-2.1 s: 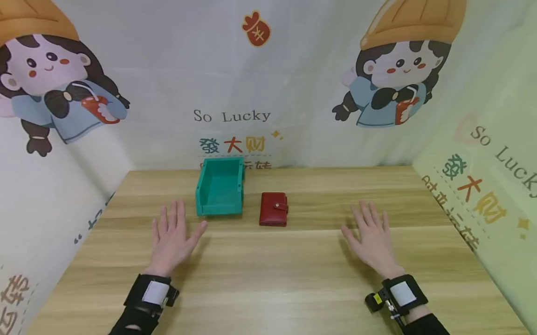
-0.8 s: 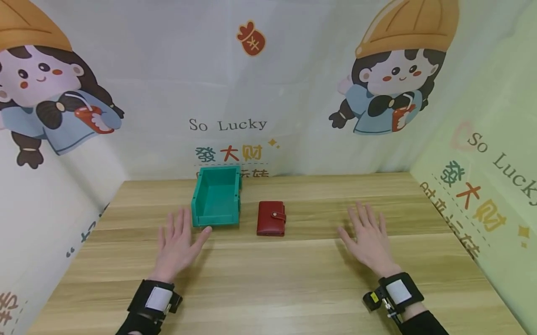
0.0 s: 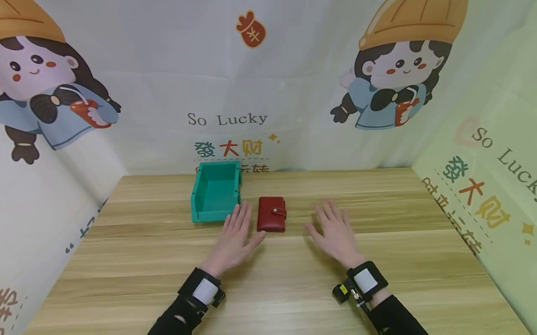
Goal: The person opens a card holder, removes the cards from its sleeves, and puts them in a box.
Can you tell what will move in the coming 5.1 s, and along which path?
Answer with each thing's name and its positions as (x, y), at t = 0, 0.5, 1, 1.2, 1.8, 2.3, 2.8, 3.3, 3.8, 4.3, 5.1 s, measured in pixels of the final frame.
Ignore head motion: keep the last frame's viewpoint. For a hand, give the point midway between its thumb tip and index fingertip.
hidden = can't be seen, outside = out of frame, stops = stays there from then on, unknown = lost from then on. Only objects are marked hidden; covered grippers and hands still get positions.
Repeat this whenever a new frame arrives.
red card holder: (272, 214) (272, 214) (271, 214) (272, 214) (273, 220) (279, 230) (282, 237) (282, 241) (283, 244) (283, 248) (285, 252)
left hand: (251, 215) (255, 212) (256, 209) (257, 207) (259, 216) (263, 227) (266, 233) (262, 230) (267, 230) stops
right hand: (301, 210) (287, 210) (275, 207) (272, 206) (273, 219) (277, 229) (280, 229) (279, 234) (279, 239) (278, 242) (277, 244)

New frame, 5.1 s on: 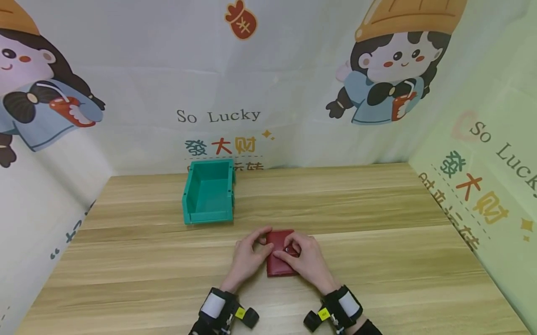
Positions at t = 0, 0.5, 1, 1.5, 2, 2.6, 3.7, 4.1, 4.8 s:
red card holder: (281, 253) (284, 256) (284, 256) (284, 257) (284, 257) (285, 256) (284, 257) (283, 258) (272, 259)
left hand: (266, 231) (266, 233) (268, 233) (268, 234) (267, 234) (268, 235) (276, 233) (274, 231) (250, 235)
right hand: (273, 245) (280, 244) (281, 245) (286, 243) (301, 242) (295, 236) (285, 238) (282, 240) (281, 241)

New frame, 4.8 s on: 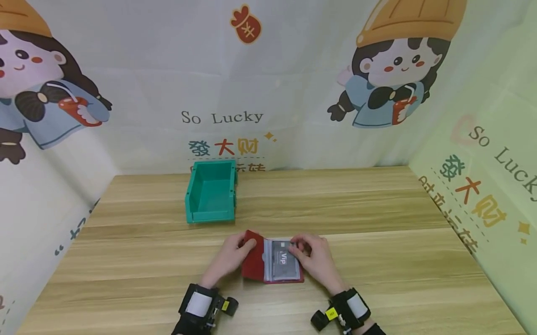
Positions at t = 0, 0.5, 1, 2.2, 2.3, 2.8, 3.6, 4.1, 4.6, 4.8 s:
black VIP card: (284, 259) (284, 259) (284, 259) (283, 259) (282, 259) (279, 260) (270, 258) (258, 254) (237, 228) (226, 214)
left hand: (251, 234) (245, 238) (257, 246) (264, 248) (264, 249) (263, 248) (258, 248) (246, 243) (225, 221) (215, 209)

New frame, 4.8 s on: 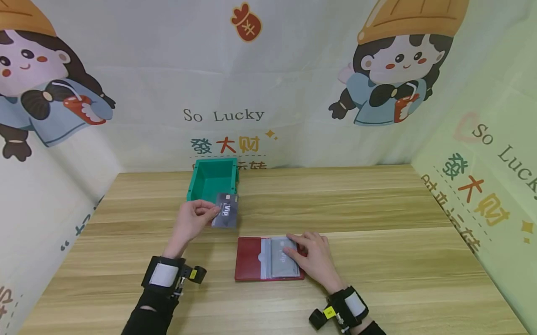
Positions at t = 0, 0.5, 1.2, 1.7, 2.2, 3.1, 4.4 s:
black VIP card: (226, 210) (215, 195) (219, 192) (221, 193) (222, 195) stops
left hand: (216, 206) (203, 192) (210, 191) (214, 192) (217, 196) (220, 204) (265, 246)

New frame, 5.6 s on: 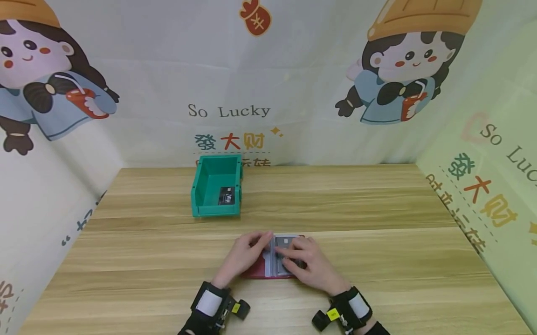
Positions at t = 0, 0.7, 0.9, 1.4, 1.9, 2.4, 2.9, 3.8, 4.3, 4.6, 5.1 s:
black VIP card: (288, 255) (288, 255) (288, 255) (288, 255) (288, 255) (282, 255) (282, 255) (279, 255) (273, 255) (268, 254) (251, 250)
left hand: (267, 232) (254, 238) (249, 237) (253, 240) (260, 240) (264, 243) (264, 244) (265, 248) (261, 247) (256, 244) (241, 239)
right hand: (272, 249) (281, 238) stops

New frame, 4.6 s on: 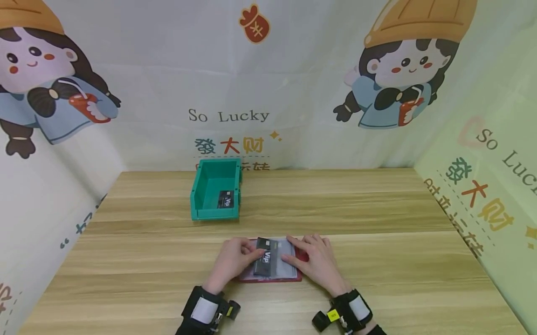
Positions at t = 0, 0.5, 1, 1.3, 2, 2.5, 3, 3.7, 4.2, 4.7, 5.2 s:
black VIP card: (266, 257) (250, 253) (226, 214) (219, 201) (225, 193) (226, 195) stops
left hand: (255, 248) (240, 242) (215, 210) (208, 196) (214, 184) (219, 191) (222, 197) (223, 203) (229, 199) (261, 244) (266, 254)

